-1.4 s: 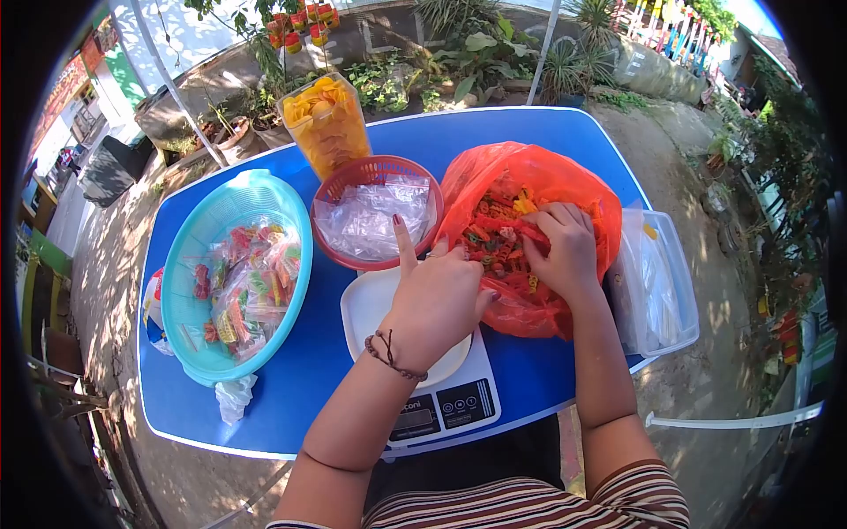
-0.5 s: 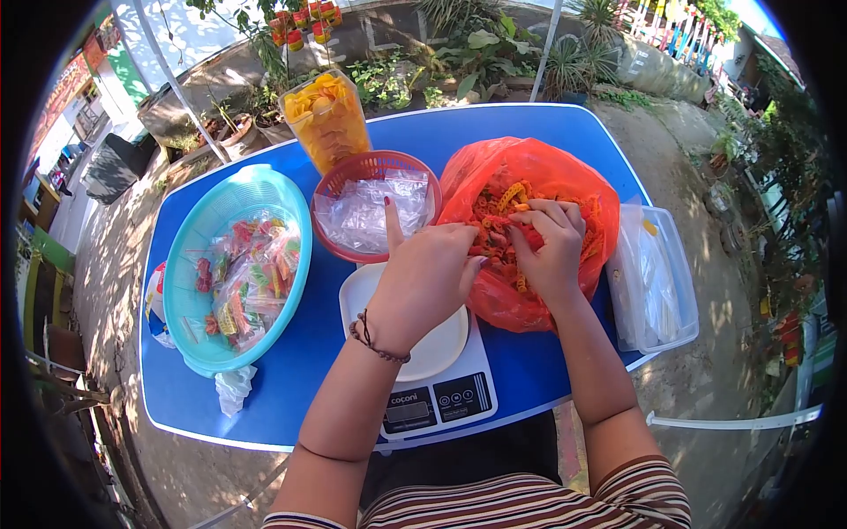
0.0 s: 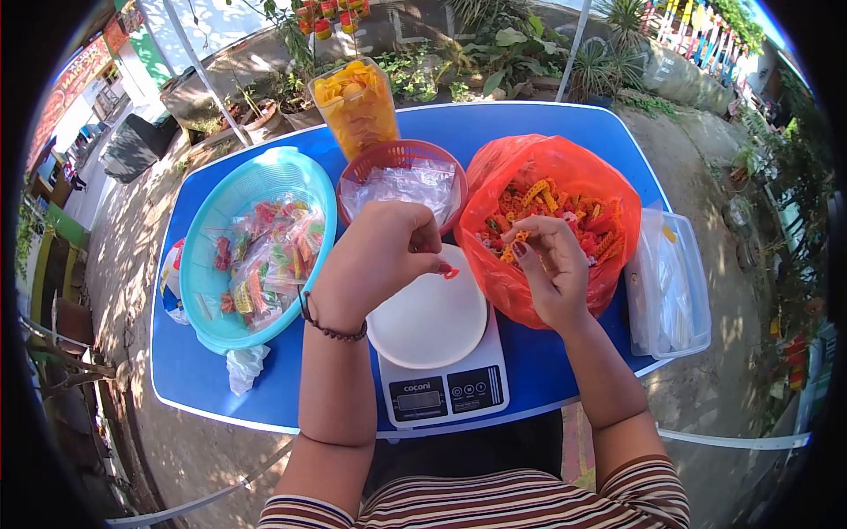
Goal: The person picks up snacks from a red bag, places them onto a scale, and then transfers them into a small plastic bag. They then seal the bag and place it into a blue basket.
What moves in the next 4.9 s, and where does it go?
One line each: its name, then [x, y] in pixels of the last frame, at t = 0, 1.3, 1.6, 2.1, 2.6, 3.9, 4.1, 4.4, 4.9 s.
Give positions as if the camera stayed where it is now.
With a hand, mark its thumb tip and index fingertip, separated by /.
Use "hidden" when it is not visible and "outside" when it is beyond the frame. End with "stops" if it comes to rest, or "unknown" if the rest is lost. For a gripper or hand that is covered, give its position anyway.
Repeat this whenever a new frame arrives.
red spiral snack: [450, 274] hidden hidden hidden hidden [428, 293] stops
yellow spiral snack: hidden hidden hidden hidden [555, 254] [592, 221] [565, 231] [563, 239] [498, 301]
white spiral snack: hidden hidden hidden hidden hidden [548, 242] [546, 235] [540, 219] hidden
left hand: [445, 268]/[431, 254] [506, 273]/[507, 254] [513, 287]/[517, 266] [506, 286]/[506, 265] [515, 288]/[518, 267] [534, 331]/[529, 319] [535, 325]/[533, 307] [497, 272]/[497, 242] [440, 293]/[437, 282]
right hand: [512, 249]/[516, 220] [538, 267]/[542, 247] [563, 229]/[563, 211] [521, 246]/[520, 221] [566, 245]/[554, 255] [578, 228]/[592, 229] [557, 244]/[570, 235] [549, 237]/[558, 226] [478, 307]/[486, 306]

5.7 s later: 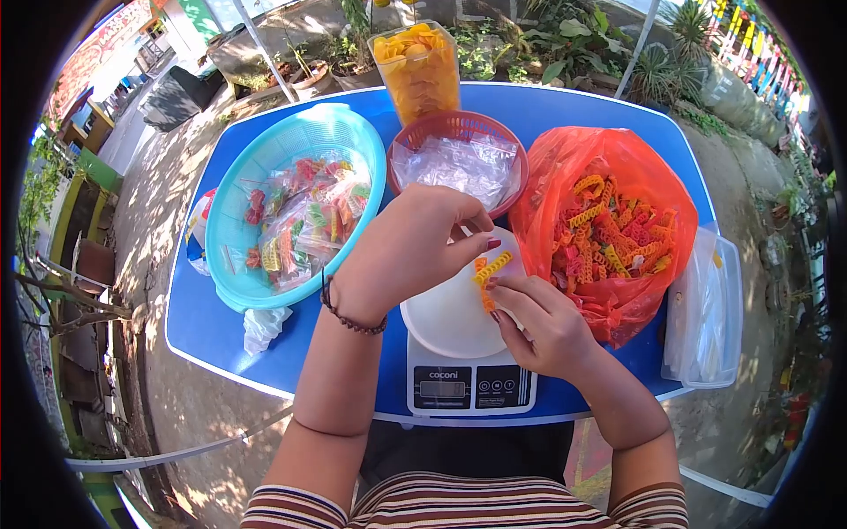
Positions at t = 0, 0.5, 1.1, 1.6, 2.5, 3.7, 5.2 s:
red spiral snack: [454, 262] [441, 253] [452, 274] [429, 270] [418, 260] [449, 296] [482, 308]
small clear zip bag: hidden hidden hidden hidden [460, 175] [426, 260] [448, 312]
left hand: [487, 247]/[480, 232] [445, 272]/[445, 248] [427, 290]/[440, 284] [442, 294]/[445, 274] [432, 270]/[429, 237] [418, 264]/[429, 247] [463, 329]/[475, 305]
right hand: [500, 316]/[495, 290] [508, 298]/[505, 281] [500, 304]/[487, 287] [493, 290]/[483, 263] [468, 220]/[461, 193] [464, 312]/[465, 299] [491, 316]/[495, 295]

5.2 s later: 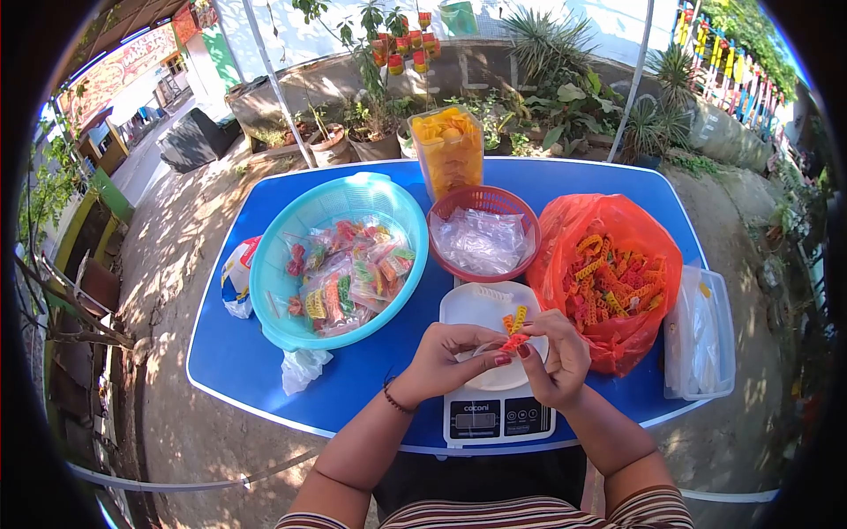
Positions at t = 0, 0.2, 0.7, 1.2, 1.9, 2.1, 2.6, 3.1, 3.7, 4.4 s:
red spiral snack: [513, 343] [512, 344] [490, 369] [473, 335] [476, 366] [478, 368] [482, 366] [479, 338] [482, 369] [485, 371]
orange spiral snack: [510, 324] [510, 324] [510, 324] [510, 324] [510, 324] [510, 324] [510, 324] [509, 318] [525, 316] [500, 332]
yellow spiral snack: [519, 319] [519, 319] [519, 319] [514, 318] [522, 319] [509, 325] [487, 331] [465, 337] [472, 371] [478, 369]
small clear zip bag: [484, 349] [485, 349] [490, 351] [467, 316] [480, 350] [481, 353] [486, 351] [471, 320] [485, 355] [483, 356]
left hand: [497, 362]/[506, 343] [497, 359]/[507, 341] [495, 351]/[509, 331] [455, 300]/[473, 287] [489, 347]/[492, 325] [491, 351]/[497, 329] [490, 345]/[501, 324] [453, 306]/[475, 290] [490, 349]/[503, 325] [485, 336]/[504, 332]
right hand: [522, 347]/[525, 329] [517, 350]/[524, 337] [517, 337]/[515, 336] [514, 335]/[516, 316] [542, 321]/[546, 304] [530, 326]/[535, 310] [514, 347]/[508, 328] [520, 328]/[518, 305] [545, 319]/[552, 296] [517, 341]/[523, 326]

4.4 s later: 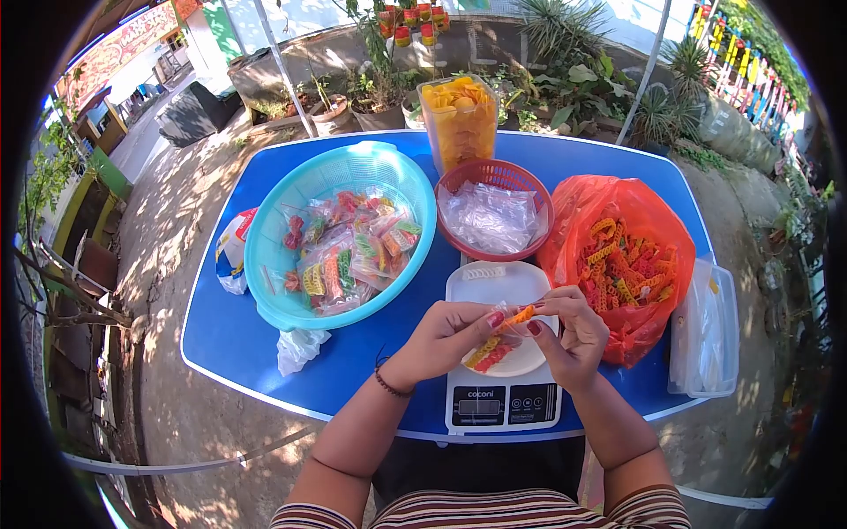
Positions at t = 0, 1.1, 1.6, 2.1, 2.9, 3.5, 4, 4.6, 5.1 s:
red spiral snack: [492, 357] [478, 325] [485, 324] [490, 341] [497, 360] [498, 362] hidden hidden hidden
orange spiral snack: [516, 319] [466, 307] [467, 319] [473, 331] [483, 351] hidden hidden hidden hidden
yellow spiral snack: [482, 352] [466, 322] [474, 322] [477, 346] [487, 356] [486, 358] hidden hidden hidden
white spiral snack: [483, 271] hidden [538, 307] [544, 292] [513, 320] hidden hidden hidden hidden
small clear zip bag: [492, 341] [477, 300] [479, 308] [487, 329] [493, 343] [493, 346] [490, 341] [503, 318] [506, 326]
left hand: [496, 320]/[515, 316] [451, 272]/[477, 267] [472, 290]/[487, 276] [500, 327]/[502, 305] [498, 316]/[518, 315] [503, 325]/[518, 330] [496, 318]/[513, 310] [495, 315]/[505, 298] [499, 317]/[504, 306]
right hand: [529, 327]/[536, 311] [501, 316]/[508, 280] [543, 292]/[545, 280] [569, 300]/[570, 285] [530, 329]/[527, 319] [525, 337]/[522, 327] [510, 344]/[508, 325] [530, 322]/[539, 312] [534, 325]/[538, 322]

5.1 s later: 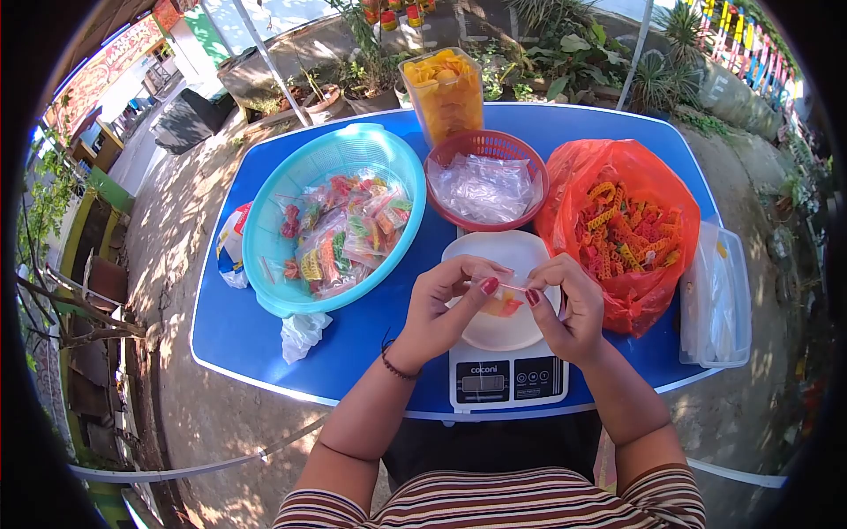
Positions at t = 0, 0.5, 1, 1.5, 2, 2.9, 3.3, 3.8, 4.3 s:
small clear zip bag: [504, 298] [511, 303] [513, 316] [506, 312] [511, 265] [339, 202] [353, 228] stops
left hand: [493, 287]/[498, 276] [495, 291]/[496, 286] [506, 308]/[508, 303] [500, 299]/[499, 293] [495, 284]/[473, 239] [354, 238]/[323, 203] [401, 245]/[385, 205] [566, 321]/[580, 291] [616, 337]/[632, 298]
right hand: [532, 294]/[535, 290] [536, 303]/[541, 297] [520, 316]/[527, 312] [516, 302]/[527, 304] [521, 291]/[558, 231] [376, 218]/[350, 194] [422, 242]/[401, 212] [637, 220]/[634, 208] [638, 247]/[640, 229]

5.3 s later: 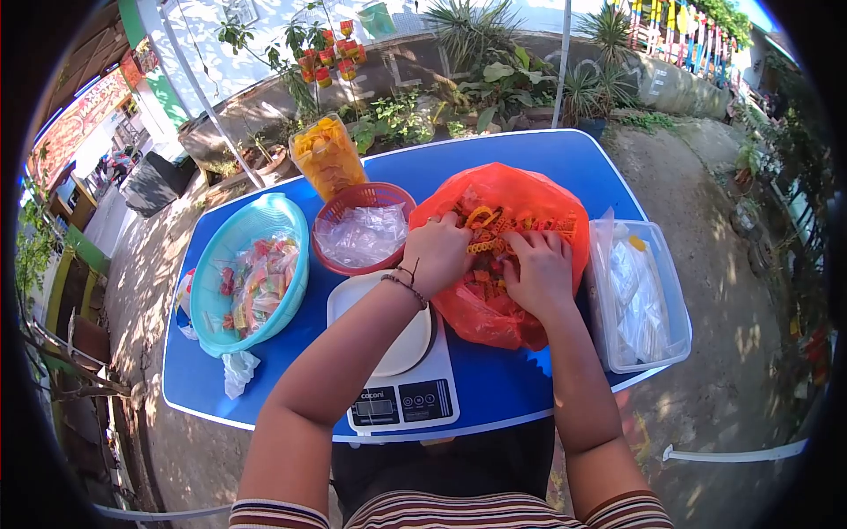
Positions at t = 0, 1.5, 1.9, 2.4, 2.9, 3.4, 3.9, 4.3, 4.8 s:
yellow spiral snack: [486, 246] [484, 229] [471, 221] [403, 283] [370, 312] stops
orange spiral snack: hidden hidden [480, 218] [405, 311] [373, 334] [372, 337] stops
orange lattice snack: hidden [501, 232] [490, 250] [436, 284] [393, 320] [399, 323] stops
red spiral snack: hidden hidden hidden hidden hidden hidden [471, 244] [396, 296] [378, 298]
left hand: [470, 256]/[463, 242] [487, 242]/[485, 231] [479, 238]/[473, 227] [410, 303]/[405, 282] [374, 329]/[364, 307] [428, 330]/[421, 309] [423, 287]/[426, 270] [375, 304]/[384, 290] [347, 308]/[353, 296]
right hand: [510, 259]/[511, 244] [500, 249]/[505, 241] [495, 262]/[493, 252] [448, 301]/[443, 286] [415, 349]/[395, 335] [469, 276]/[468, 250] [481, 267]/[481, 250] [423, 323]/[411, 313] [421, 324]/[408, 312]

